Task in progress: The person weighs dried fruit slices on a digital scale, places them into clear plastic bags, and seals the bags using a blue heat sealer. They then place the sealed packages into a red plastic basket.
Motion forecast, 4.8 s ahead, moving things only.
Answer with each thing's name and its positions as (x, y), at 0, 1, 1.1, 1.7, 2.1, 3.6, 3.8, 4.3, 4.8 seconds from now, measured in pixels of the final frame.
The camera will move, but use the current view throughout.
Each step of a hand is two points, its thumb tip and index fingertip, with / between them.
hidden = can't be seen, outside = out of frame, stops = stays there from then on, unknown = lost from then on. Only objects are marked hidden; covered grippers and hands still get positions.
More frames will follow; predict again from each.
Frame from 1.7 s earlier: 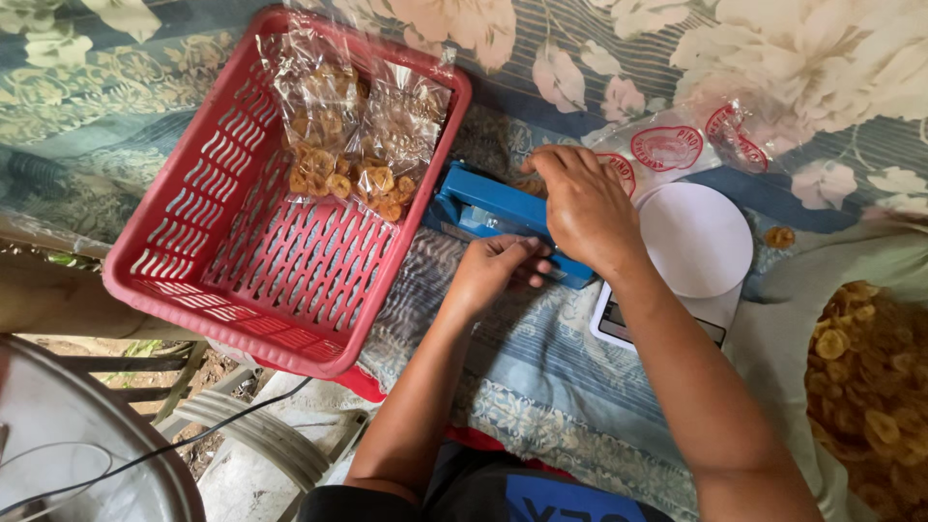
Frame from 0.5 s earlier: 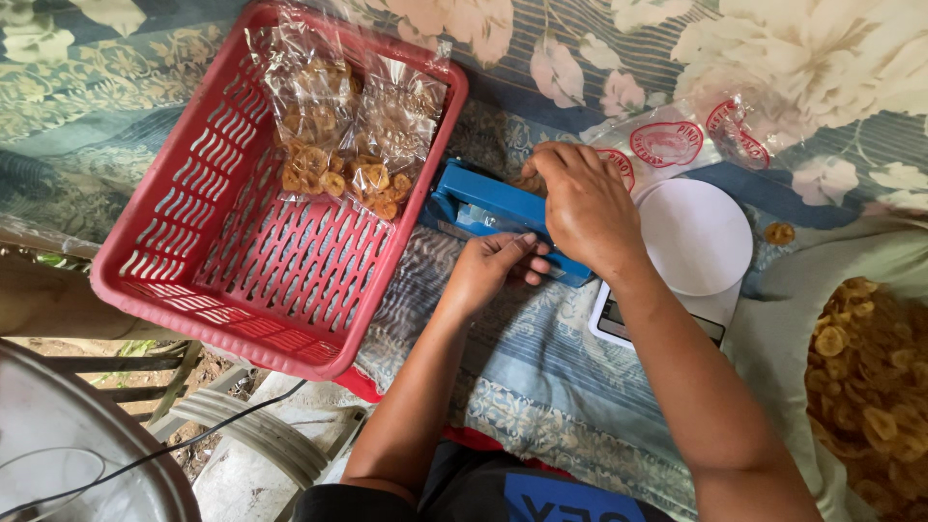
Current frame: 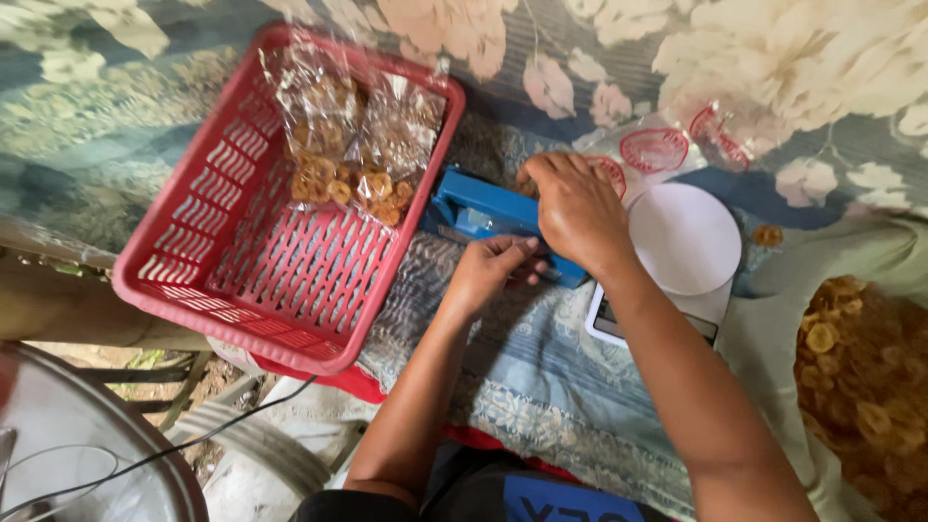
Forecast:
clear packet of banana chips: (522, 194) (535, 234) (539, 234) (543, 234) (689, 233) (709, 290) stops
left hand: (530, 242)/(541, 253) (533, 242)/(545, 254) (532, 241)/(545, 252) (547, 234)/(558, 243) (654, 288)/(653, 246) (720, 260)/(729, 249) (720, 256)/(727, 249) (726, 258)/(728, 253) (716, 254)/(722, 249)
right hand: (546, 190)/(528, 180) (573, 133)/(551, 104) (627, 125)/(617, 78) (579, 261)/(578, 228) (768, 199)/(740, 200) (747, 281)/(737, 259) (749, 276)/(736, 257) (740, 277)/(737, 263) (749, 272)/(738, 263)

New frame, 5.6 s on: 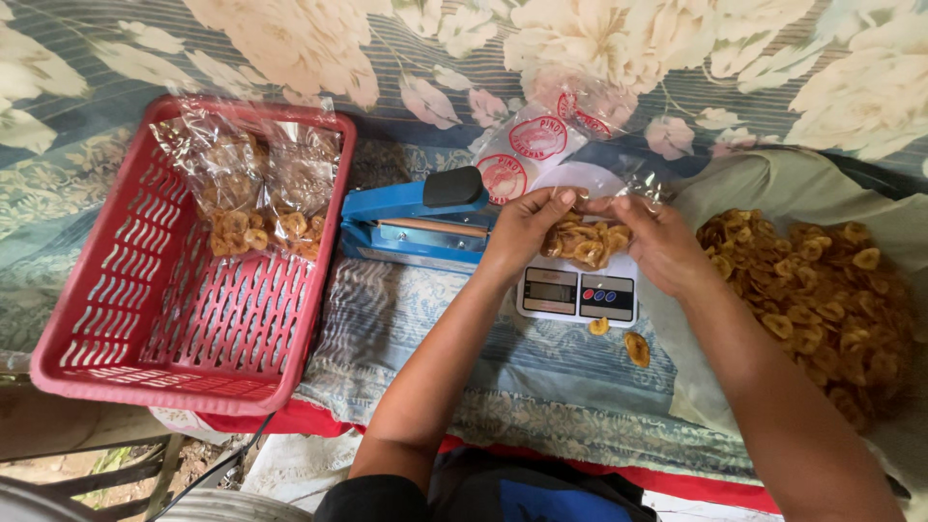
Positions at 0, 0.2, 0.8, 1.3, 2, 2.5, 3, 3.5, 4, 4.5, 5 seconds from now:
clear packet of banana chips: (587, 233) (586, 236) (586, 238) (591, 231) (588, 235) (573, 245) (203, 127) (215, 214) (246, 272) stops
pack of plastic bags with red logos: (541, 136) (541, 136) (541, 136) (541, 136) (541, 136) (541, 136) (541, 136) (541, 136) (541, 136) (508, 126) (514, 139)
left hand: (567, 195)/(584, 198) (568, 194)/(585, 198) (574, 198)/(586, 203) (575, 205)/(583, 195) (567, 214)/(576, 206) (545, 219)/(556, 213) (137, 79)/(158, 81) (190, 168)/(188, 165) (177, 183)/(122, 169) (542, 164)/(528, 135) (542, 127)/(522, 119)
right hand: (622, 200)/(601, 206) (608, 217)/(597, 213) (605, 218)/(597, 212) (612, 209)/(604, 205) (607, 224)/(603, 208) (609, 223)/(600, 203) (538, 84)/(528, 75) (547, 97)/(536, 90) (620, 97)/(612, 87) (574, 120)/(570, 114) (562, 116)/(568, 120)

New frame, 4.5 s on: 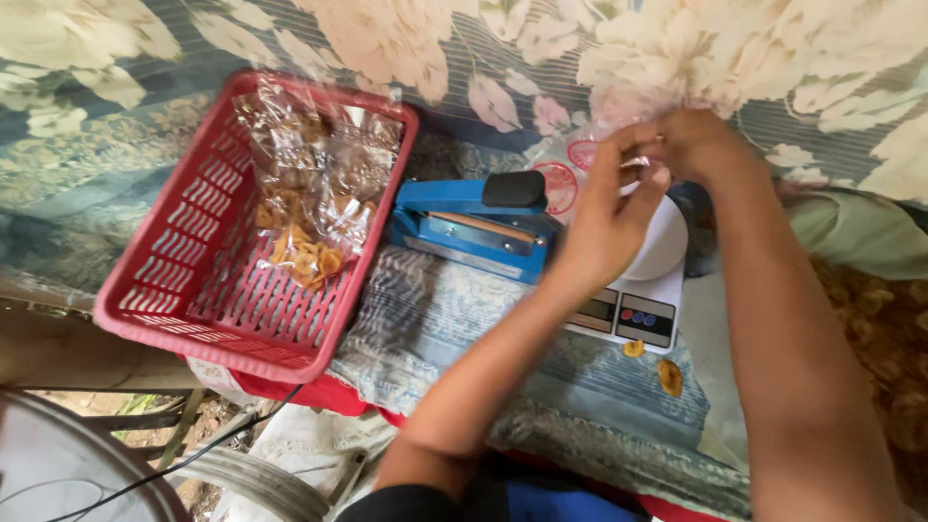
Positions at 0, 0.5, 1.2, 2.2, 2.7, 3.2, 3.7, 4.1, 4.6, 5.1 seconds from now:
small clear plastic bag: hidden hidden hidden (662, 131) (822, 120) (807, 178) (738, 215) (721, 243) stops
pack of plastic bags with red logos: (592, 151) (593, 165) (587, 159) (599, 155) (611, 161) (626, 169) stops
left hand: (631, 191)/(621, 162) (624, 157)/(603, 146) (610, 151)/(598, 147) (622, 167)/(593, 143) (672, 180)/(639, 141) (712, 176)/(685, 132) (706, 204)/(706, 203) (721, 205)/(724, 205) (745, 214)/(749, 211) (743, 217)/(723, 222)
right hand: (660, 154)/(655, 148) (646, 149)/(651, 153) (649, 155)/(651, 154) (664, 146)/(665, 146) (882, 101)/(879, 82) (795, 195)/(807, 193) (756, 216)/(805, 186) (748, 216)/(743, 216) (762, 226)/(754, 228) (755, 242)/(776, 206)

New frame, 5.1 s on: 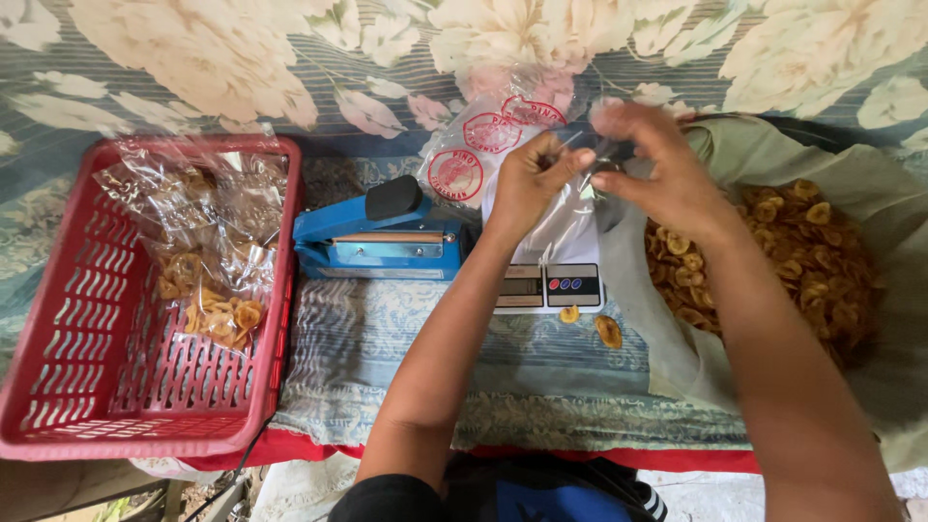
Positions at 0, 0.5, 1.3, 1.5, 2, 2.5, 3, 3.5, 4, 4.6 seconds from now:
small clear plastic bag: (580, 188) (591, 168) (584, 162) (587, 171) (599, 165) (608, 173) (605, 175) (603, 180) (587, 172) (597, 164)
pinch of banana chips: hidden hidden hidden hidden hidden hidden (678, 226) (663, 148) hidden hidden
left hand: (587, 153)/(576, 162) (598, 165)/(580, 124) (584, 161)/(563, 111) (592, 165)/(560, 107) (576, 185)/(584, 134) (590, 146)/(573, 156) (586, 151)/(572, 154) (586, 151)/(569, 157) (575, 136)/(567, 141) (576, 123)/(568, 130)
right hand: (600, 174)/(609, 134) (612, 174)/(607, 149) (601, 172)/(605, 150) (605, 168)/(609, 156) (623, 149)/(630, 147) (678, 181)/(679, 168) (684, 226)/(685, 216) (663, 162)/(666, 143) (608, 167)/(602, 147) (637, 157)/(634, 148)

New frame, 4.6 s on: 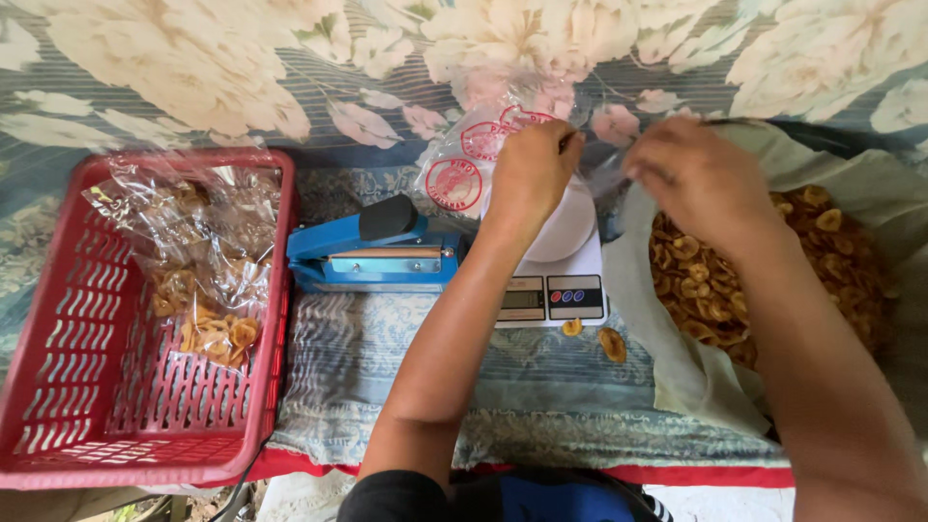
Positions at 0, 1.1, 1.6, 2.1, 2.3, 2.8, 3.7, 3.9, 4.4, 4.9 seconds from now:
small clear plastic bag: (599, 174) (620, 179) (617, 177) (622, 181) (621, 177) (616, 180) stops
left hand: (577, 133)/(569, 140) (599, 149)/(589, 153) (595, 149)/(584, 154) (601, 155)/(590, 161) (603, 156)/(590, 162) (599, 155)/(589, 159) (594, 159)/(585, 164) (595, 159)/(584, 164) (594, 158)/(585, 159) (600, 158)/(592, 159)
right hand: (639, 167)/(636, 158) (670, 156)/(678, 143) (760, 184)/(769, 172) (738, 217)/(749, 202) (788, 196)/(800, 192) (791, 186)/(790, 182) (770, 189)/(785, 176) (746, 196)/(769, 185) (751, 207)/(750, 193) (734, 214)/(737, 191)

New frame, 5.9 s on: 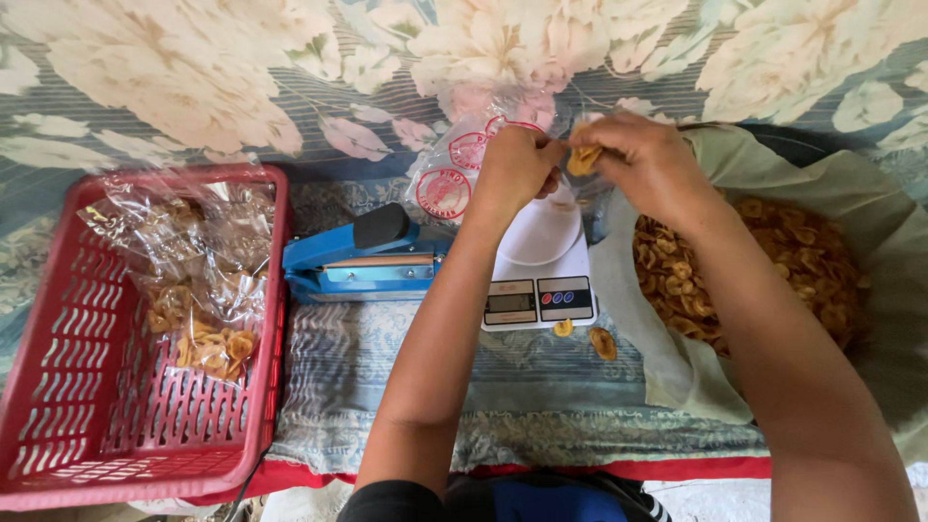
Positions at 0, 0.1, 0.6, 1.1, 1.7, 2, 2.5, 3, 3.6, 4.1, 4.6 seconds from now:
pinch of banana chips: (584, 157) (583, 169) (577, 174) hidden hidden hidden hidden hidden hidden hidden hidden
pinch of banana chips: hidden hidden hidden hidden hidden hidden (717, 180) (578, 151) hidden hidden hidden
left hand: (563, 143)/(560, 168) (563, 145)/(559, 169) (559, 144)/(550, 170) (559, 154)/(549, 175) (561, 159)/(551, 180) (559, 160)/(550, 178) (556, 160)/(549, 178) (550, 156)/(548, 175) (539, 154)/(534, 164) (537, 148)/(532, 158) (551, 148)/(544, 161)
right hand: (597, 162)/(578, 138) (596, 169)/(577, 146) (591, 171)/(578, 151) (639, 150)/(637, 140) (695, 211)/(712, 193) (692, 208)/(706, 191) (723, 178)/(713, 165) (574, 167)/(567, 143) (591, 195)/(579, 184) (591, 172)/(588, 163) (707, 206)/(709, 191)

